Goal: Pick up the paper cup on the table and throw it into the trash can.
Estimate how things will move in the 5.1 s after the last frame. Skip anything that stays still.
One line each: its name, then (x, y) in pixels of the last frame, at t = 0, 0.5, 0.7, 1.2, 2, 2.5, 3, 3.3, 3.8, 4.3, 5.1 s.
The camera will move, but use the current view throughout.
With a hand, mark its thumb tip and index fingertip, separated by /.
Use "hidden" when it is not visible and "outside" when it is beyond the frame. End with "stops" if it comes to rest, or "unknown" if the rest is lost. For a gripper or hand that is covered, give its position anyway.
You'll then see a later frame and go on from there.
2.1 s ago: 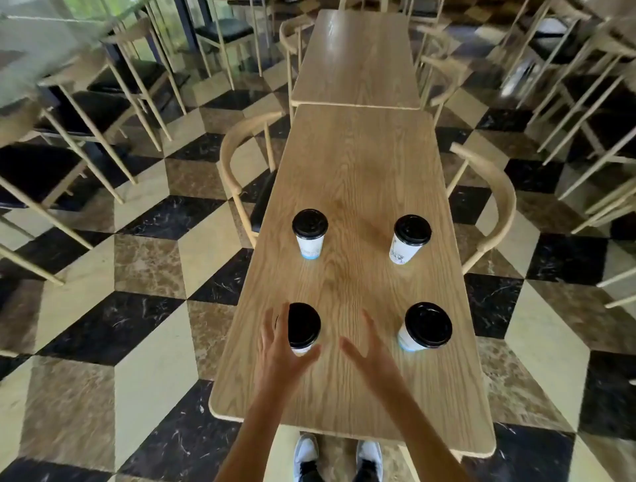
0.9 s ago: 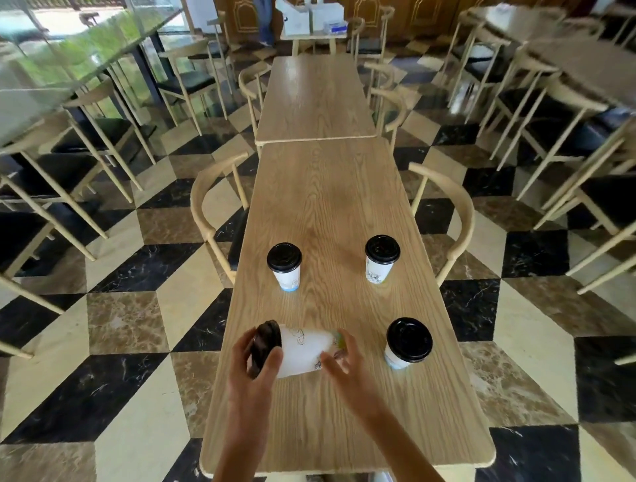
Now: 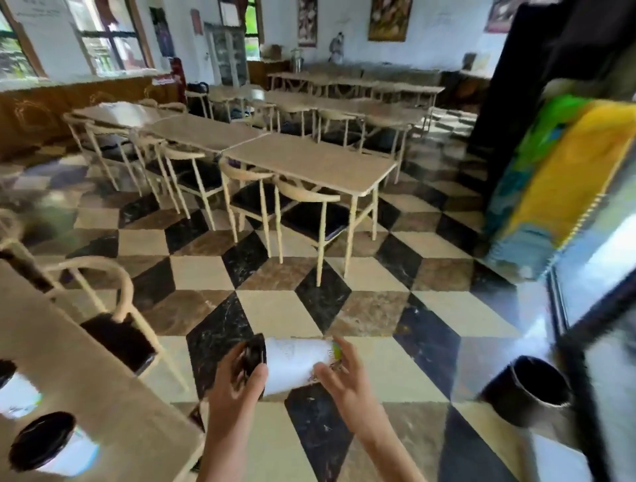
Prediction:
white paper cup with black lid, green base: (290, 364) (573, 338) (612, 321) outside (587, 352) (557, 368) (565, 359) (565, 359) hidden hidden hidden
left hand: (270, 363)/(250, 344) (545, 327)/(522, 307) (587, 307)/(565, 293) (614, 267)/(593, 265) (568, 350)/(561, 345) (541, 365)/(536, 362) (545, 353)/(537, 352) (565, 330)/(556, 325) (616, 235)/(592, 221) (548, 181)/(518, 157) (243, 345)/(191, 350)
right hand: (317, 362)/(329, 336) (580, 354)/(595, 342) (615, 338)/(632, 333) outside (588, 372)/(593, 372) (559, 384)/(565, 389) (576, 379)/(580, 382) (592, 348)/(599, 351) outside (583, 169)/(579, 148) (280, 262)/(248, 229)

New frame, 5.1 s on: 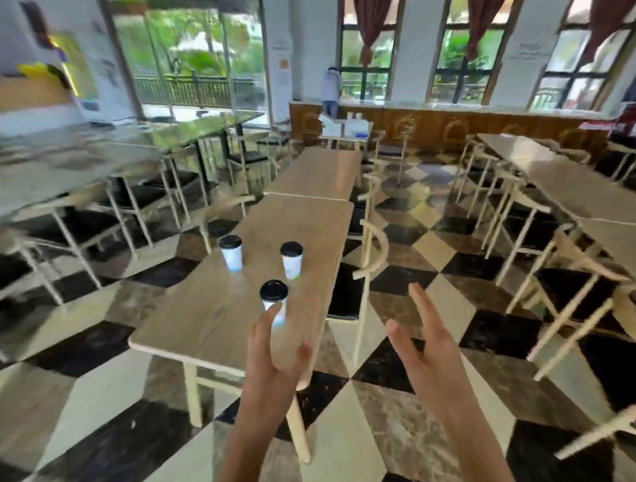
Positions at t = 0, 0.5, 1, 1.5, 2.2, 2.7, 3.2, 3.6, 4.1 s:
white paper cup with black lid, blue base: (274, 300) (274, 300) (274, 300) (275, 300) (298, 283) (399, 325) outside hidden hidden
left hand: (310, 339)/(285, 303) (284, 280)/(263, 261) (280, 294)/(265, 277) (286, 295)/(272, 280) (293, 268)/(287, 252) (392, 302)/(391, 283) outside unknown
right hand: (392, 322)/(411, 278) (321, 257)/(329, 239) (291, 269)/(302, 260) (289, 276)/(302, 270) (307, 276)/(322, 272) (413, 332)/(440, 337) outside unknown

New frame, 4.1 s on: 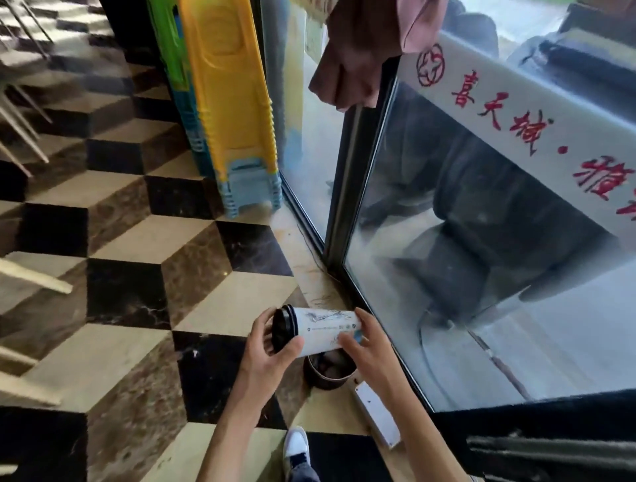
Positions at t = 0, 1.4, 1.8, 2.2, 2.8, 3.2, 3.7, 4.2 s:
white paper cup with black lid, blue base: (316, 331) (325, 364) stops
left hand: (303, 340)/(281, 305) (322, 345)/(312, 337) (322, 294)/(310, 282) (295, 216)/(270, 188) outside unknown
right hand: (337, 332)/(351, 309) (348, 347)/(354, 341) (347, 293)/(353, 282) (336, 208)/(345, 183) (111, 289)/(102, 216) unknown

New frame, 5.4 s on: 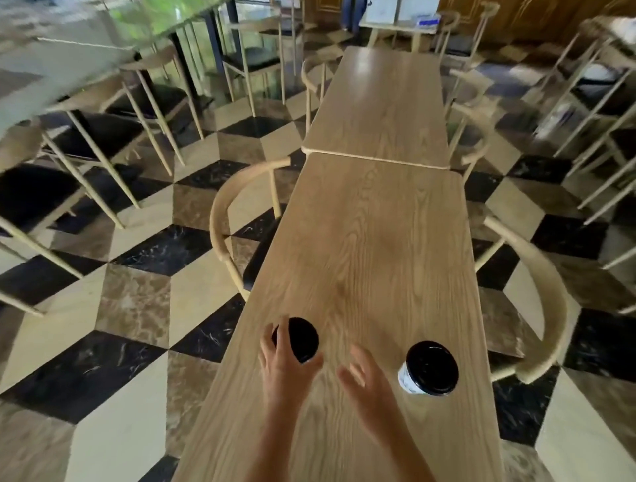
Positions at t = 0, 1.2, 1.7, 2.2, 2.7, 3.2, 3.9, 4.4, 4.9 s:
white paper cup with black lid, blue base: (297, 341) outside hidden hidden hidden hidden hidden hidden hidden
left hand: (324, 356)/(288, 317) outside unknown
right hand: (337, 370)/(351, 342) outside unknown

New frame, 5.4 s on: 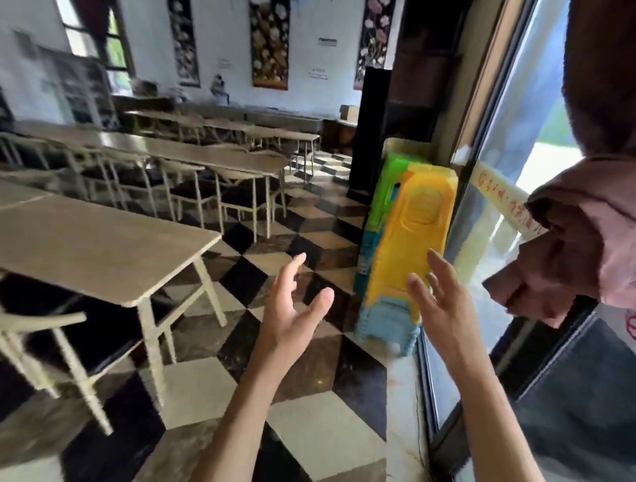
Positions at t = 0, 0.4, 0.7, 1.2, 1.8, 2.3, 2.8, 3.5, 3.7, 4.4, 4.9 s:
left hand: (326, 289)/(307, 251) outside unknown
right hand: (409, 275)/(425, 246) (48, 357)/(105, 282) unknown

